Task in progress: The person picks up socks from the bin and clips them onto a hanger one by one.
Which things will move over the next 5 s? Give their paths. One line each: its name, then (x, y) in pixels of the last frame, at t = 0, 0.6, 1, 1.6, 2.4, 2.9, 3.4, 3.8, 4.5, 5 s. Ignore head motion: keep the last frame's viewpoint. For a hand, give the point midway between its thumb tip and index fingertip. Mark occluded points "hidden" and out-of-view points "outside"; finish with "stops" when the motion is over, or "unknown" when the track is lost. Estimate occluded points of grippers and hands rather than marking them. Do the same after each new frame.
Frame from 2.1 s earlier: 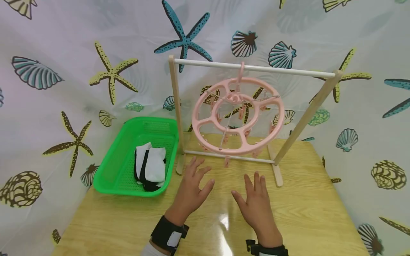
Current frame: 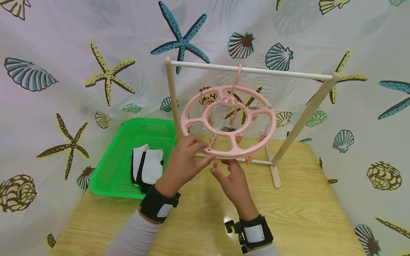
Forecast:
white sock: (152, 166) (152, 166) (152, 166) (152, 166) (152, 166) (152, 166) (153, 168) (156, 166) (166, 145) (177, 155)
left hand: (212, 152) (213, 153) (215, 153) (214, 155) (202, 151) (176, 140) (156, 153) (155, 152) (164, 143) (179, 151)
right hand: (217, 158) (216, 160) (218, 164) (223, 163) (226, 165) stops

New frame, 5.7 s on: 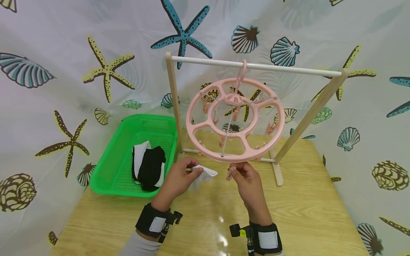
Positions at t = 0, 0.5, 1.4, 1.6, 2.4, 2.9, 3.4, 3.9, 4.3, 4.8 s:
white sock: (202, 176) (217, 182) (219, 190) (220, 191) (213, 197) (218, 196) (223, 195) (208, 188) stops
left hand: (203, 166) (216, 173) (222, 174) (222, 174) (218, 160) (224, 159) (222, 160) (219, 158) (216, 157) (214, 159)
right hand: (230, 164) (232, 164) (229, 168) (228, 167) (225, 166) (225, 167) (228, 168) (232, 173) (251, 170) (245, 157)

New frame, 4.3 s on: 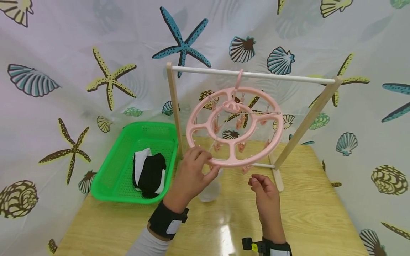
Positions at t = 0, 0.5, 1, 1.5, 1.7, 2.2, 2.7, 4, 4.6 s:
pink round clip hanger: (234, 125) (235, 127) (230, 125) (229, 124) (227, 123) (240, 122) (247, 122) (245, 122) (244, 122)
left hand: (216, 162) (214, 164) (211, 161) (210, 159) (209, 159) (195, 161) (163, 155) (154, 159) (159, 151)
right hand: (250, 174) (244, 161) (239, 170) stops

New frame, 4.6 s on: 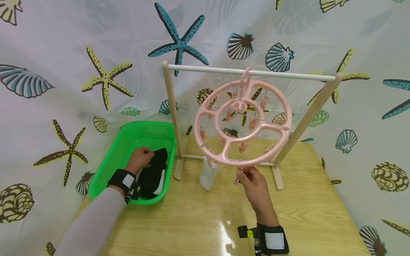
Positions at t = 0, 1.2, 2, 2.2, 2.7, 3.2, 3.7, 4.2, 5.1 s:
black sock: (152, 174) (190, 176) (225, 193) (226, 194) (226, 196) (225, 192) (224, 192) (225, 193) (223, 187)
left hand: (157, 151) (191, 167) (225, 180) (227, 179) (227, 178) (222, 174) (225, 160) (228, 160) (225, 158)

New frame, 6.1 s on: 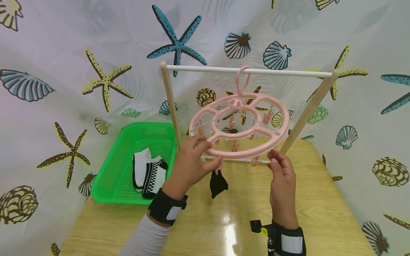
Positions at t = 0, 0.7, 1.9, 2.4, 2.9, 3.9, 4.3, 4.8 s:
black and white patterned sock: (154, 178) (154, 178) (154, 178) (154, 178) (154, 178) (158, 168) (174, 154) (211, 184)
left hand: (217, 153) (213, 153) (189, 148) (166, 141) (156, 153) (163, 149) (172, 148) (206, 178)
right hand: (267, 153) (245, 164) (245, 166) (242, 168) (243, 168) stops

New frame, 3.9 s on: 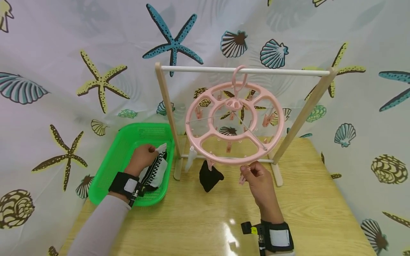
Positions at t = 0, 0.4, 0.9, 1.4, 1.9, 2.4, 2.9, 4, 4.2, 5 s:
black and white patterned sock: (156, 169) (170, 155) (208, 185) (233, 192) (240, 188) (234, 193) (228, 194) (219, 192) (219, 191) (220, 182)
left hand: (160, 150) (169, 149) (203, 178) (229, 184) (236, 178) (230, 175) (228, 158) (222, 158) (222, 158) (217, 157)
right hand: (243, 168) (243, 167) (244, 167) (242, 167) (242, 167) (240, 167) (236, 167) (229, 166) (229, 165) (246, 165)

